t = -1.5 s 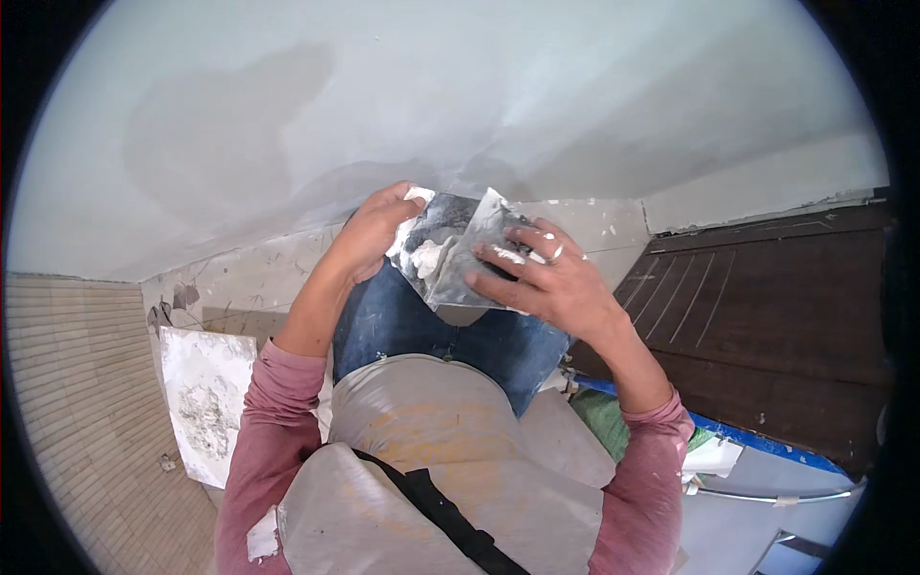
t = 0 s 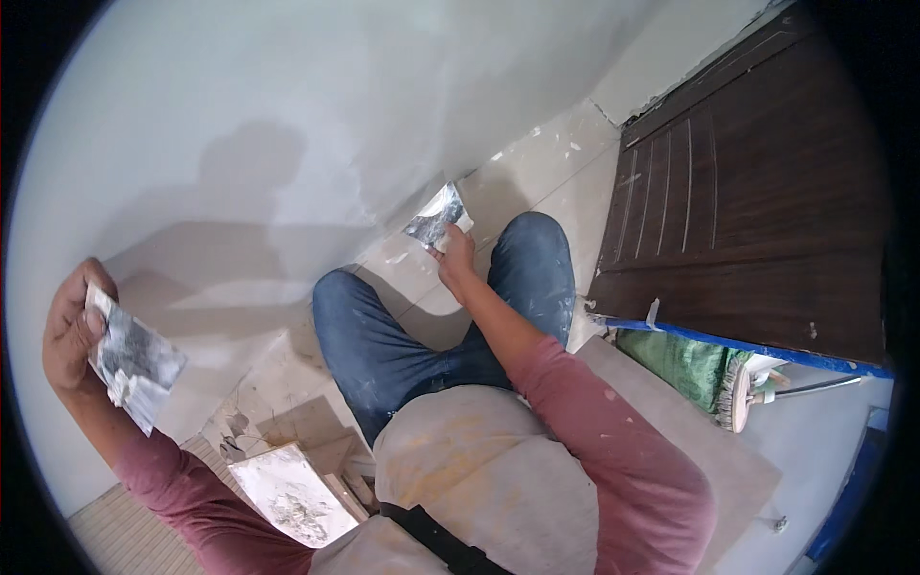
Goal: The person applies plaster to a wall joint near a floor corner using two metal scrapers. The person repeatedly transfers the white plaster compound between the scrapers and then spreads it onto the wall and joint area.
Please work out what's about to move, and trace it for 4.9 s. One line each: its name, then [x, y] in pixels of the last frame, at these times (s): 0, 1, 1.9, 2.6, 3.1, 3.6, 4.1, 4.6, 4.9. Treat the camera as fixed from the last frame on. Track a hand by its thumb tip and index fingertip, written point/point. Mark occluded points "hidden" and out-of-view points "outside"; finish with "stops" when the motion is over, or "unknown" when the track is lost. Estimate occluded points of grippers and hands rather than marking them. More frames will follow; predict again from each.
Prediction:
metal plaster scraper: [132, 359] [117, 392] [128, 377] [117, 392] [124, 383] [127, 379] [121, 392] [121, 386] [127, 377]
metal plaster scraper: [438, 218] [419, 223] [408, 217] [422, 217] [418, 185] [418, 221] [432, 213] [433, 190] [375, 166]
left hand: [96, 315]/[104, 301] [84, 334]/[86, 339] [94, 324]/[97, 325] [86, 338]/[87, 341] [88, 329]/[94, 331] [92, 327]/[96, 331] [87, 338]/[91, 342] [89, 334]/[94, 334] [92, 327]/[97, 328]
right hand: [447, 220]/[448, 215] [417, 220]/[421, 221] [407, 225]/[404, 219] [423, 212]/[419, 213] [403, 184]/[410, 188] [418, 223]/[416, 223] [433, 206]/[427, 208] [425, 183]/[421, 189] [360, 181]/[381, 163]

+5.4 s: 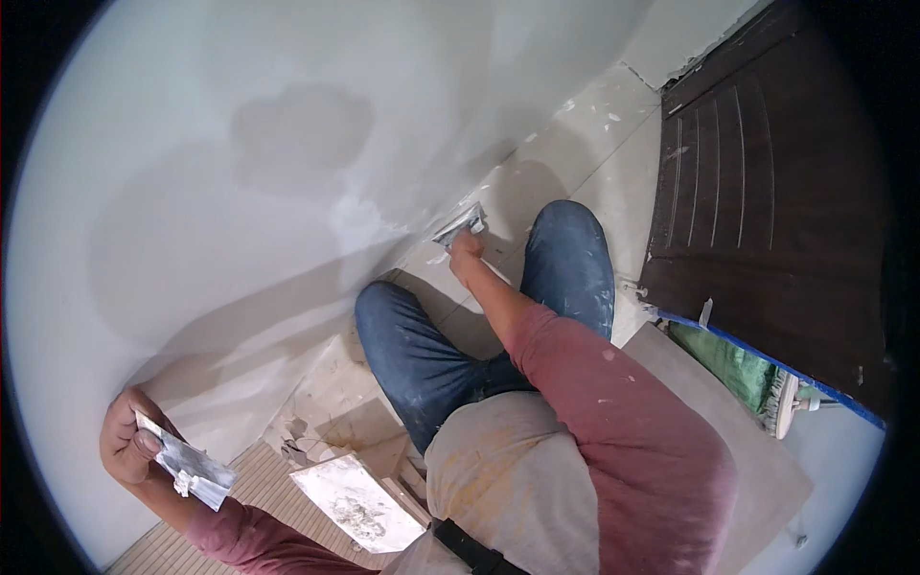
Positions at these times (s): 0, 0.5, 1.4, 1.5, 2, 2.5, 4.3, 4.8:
metal plaster scraper: [188, 463] [187, 470] [192, 469] [192, 470] [193, 455] [191, 465] [382, 325] [365, 347]
metal plaster scraper: [460, 226] [450, 220] [453, 216] [454, 214] [385, 231] [461, 217] [411, 371] [443, 316]
left hand: [147, 437]/[149, 425] [145, 439]/[148, 431] [147, 441]/[151, 430] [146, 441]/[152, 431] [152, 435]/[154, 413] [148, 438]/[152, 428] [368, 332]/[374, 315] [322, 349]/[324, 331]
right hand: [463, 224]/[464, 225] [446, 216]/[445, 215] [441, 216]/[444, 212] [440, 211]/[442, 208] [391, 255]/[395, 234] [457, 211]/[458, 212] [453, 391]/[432, 367] [476, 319]/[427, 310]

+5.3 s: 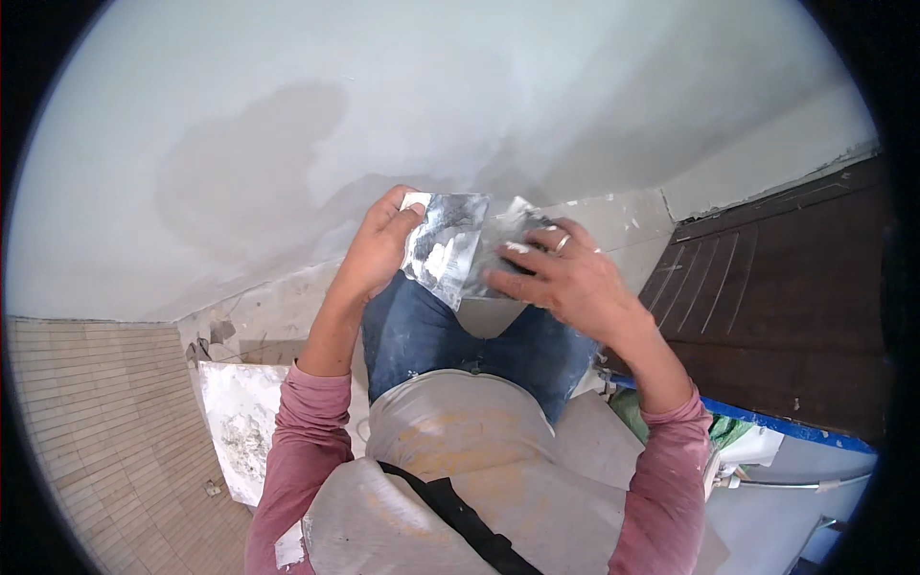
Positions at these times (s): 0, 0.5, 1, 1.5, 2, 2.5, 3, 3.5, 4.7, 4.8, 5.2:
metal plaster scraper: [443, 243] [433, 205] [444, 219] [480, 280] [442, 247] [439, 252] [440, 214] outside [193, 40] [204, 36] [163, 62]
metal plaster scraper: [509, 250] [495, 242] [475, 244] [533, 217] [511, 253] [483, 253] [487, 239] [530, 215] [456, 223] [450, 234] [459, 239]
left hand: [422, 204]/[434, 205] [405, 172]/[415, 169] [422, 222]/[429, 209] [456, 245]/[469, 233] [420, 207]/[433, 204] [425, 217]/[436, 208] [415, 184]/[420, 176] unknown
right hand: [529, 286]/[492, 271] [519, 276]/[486, 262] [498, 277]/[485, 233] [551, 203]/[527, 206] [554, 277]/[529, 257] [523, 283]/[490, 267] [516, 270]/[477, 256] [542, 217]/[532, 216] [455, 217]/[460, 216] [449, 237]/[455, 238] [461, 236]/[467, 237]

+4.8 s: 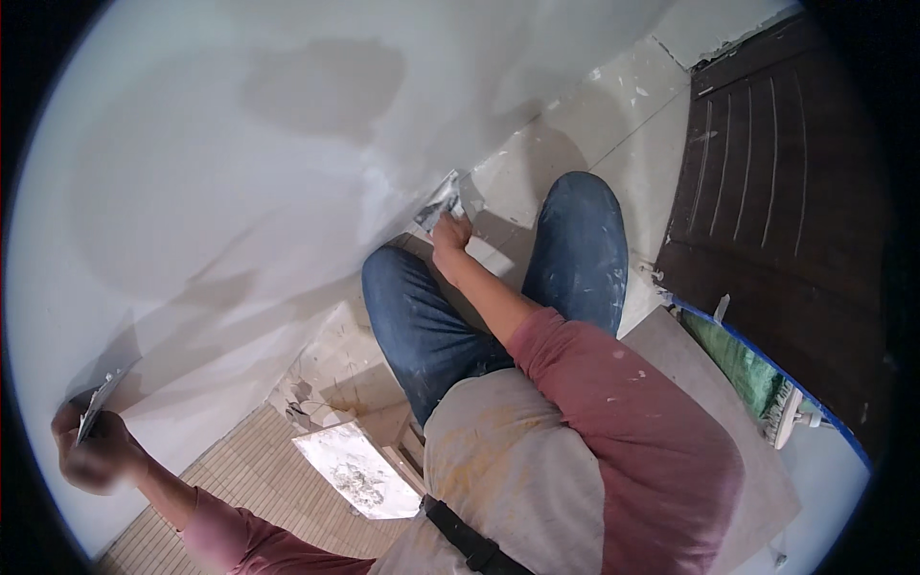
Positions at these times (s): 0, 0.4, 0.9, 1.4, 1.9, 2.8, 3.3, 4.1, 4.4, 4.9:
metal plaster scraper: [99, 404] [101, 407] [99, 407] [104, 413] [97, 414] [101, 381] [100, 422] [102, 387] [101, 401] [108, 418]
metal plaster scraper: [441, 206] [455, 202] [436, 198] [458, 199] [456, 194] [440, 216] [460, 194] [360, 218] [465, 199] [464, 188]
left hand: [71, 433]/[75, 417] [78, 428]/[81, 420] [75, 431]/[84, 428] [79, 419]/[81, 413] [75, 427]/[82, 419] [79, 430]/[72, 389] [76, 425]/[81, 408] [77, 437]/[73, 404] [77, 426]/[86, 411] [87, 432]/[86, 423]
right hand: [441, 211]/[450, 205] [454, 200]/[463, 194] [431, 204]/[436, 196] [453, 196]/[460, 187] [447, 194]/[459, 184] [437, 221]/[443, 213] [448, 198]/[460, 193] [366, 239]/[383, 204] [464, 195]/[467, 195] [449, 205]/[461, 192]

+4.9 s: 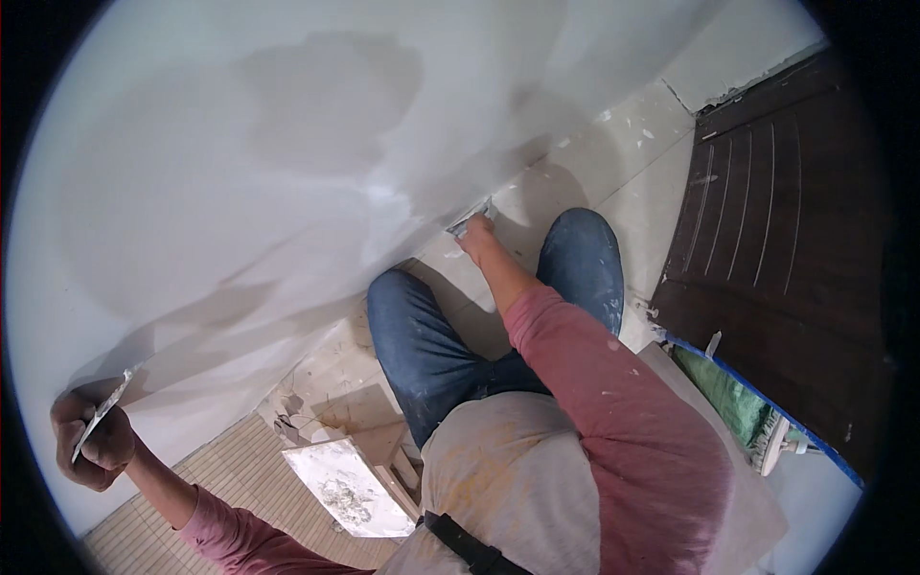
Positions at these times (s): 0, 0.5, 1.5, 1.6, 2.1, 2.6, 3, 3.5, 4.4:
metal plaster scraper: [103, 410] [105, 407] [101, 387] [100, 396] [104, 409] [104, 382] [105, 387] [101, 404] [108, 383]
metal plaster scraper: [470, 217] [474, 216] [460, 238] [464, 233] [461, 224] [388, 230] [460, 245] [474, 220] [394, 206]
left hand: [79, 421]/[79, 410] [74, 428]/[67, 406] [65, 391]/[69, 385] [70, 414]/[70, 402] [77, 428]/[72, 412] [74, 417]/[77, 389] [74, 415]/[75, 396] [77, 413]/[87, 414] [76, 418]/[73, 393]
right hand: [455, 233]/[467, 221] [478, 207]/[473, 205] [467, 232]/[468, 229] [466, 226]/[468, 223] [455, 213]/[455, 213] [383, 246]/[398, 226] [461, 235]/[460, 237] [479, 210]/[477, 208] [368, 228]/[404, 200]

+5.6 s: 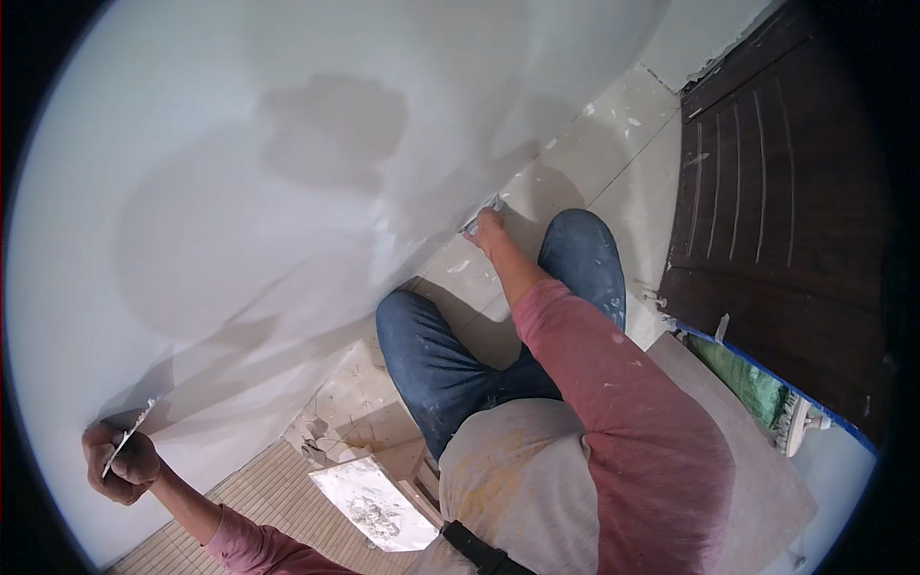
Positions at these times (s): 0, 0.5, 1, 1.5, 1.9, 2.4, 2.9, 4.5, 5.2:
metal plaster scraper: [129, 433] [131, 410] [267, 355] [402, 327] [380, 358] [402, 373] [379, 362] stops
metal plaster scraper: [482, 216] [374, 253] [467, 317] [426, 385] [428, 332] [460, 359] [459, 315] [509, 244] [510, 245]
left hand: [105, 440]/[116, 436] [100, 434]/[100, 418] [222, 371]/[228, 353] [388, 343]/[401, 335] [360, 365]/[365, 352] [383, 363]/[395, 348] [356, 360]/[364, 343] [361, 354]/[372, 335] [361, 358]/[373, 343]
right hand: [480, 202]/[479, 204] [368, 274]/[396, 243] [491, 316]/[470, 304] [463, 400]/[428, 406] [474, 338]/[436, 330] [459, 333]/[451, 331] [474, 289]/[455, 292] [539, 226]/[508, 230] [537, 226]/[508, 228]

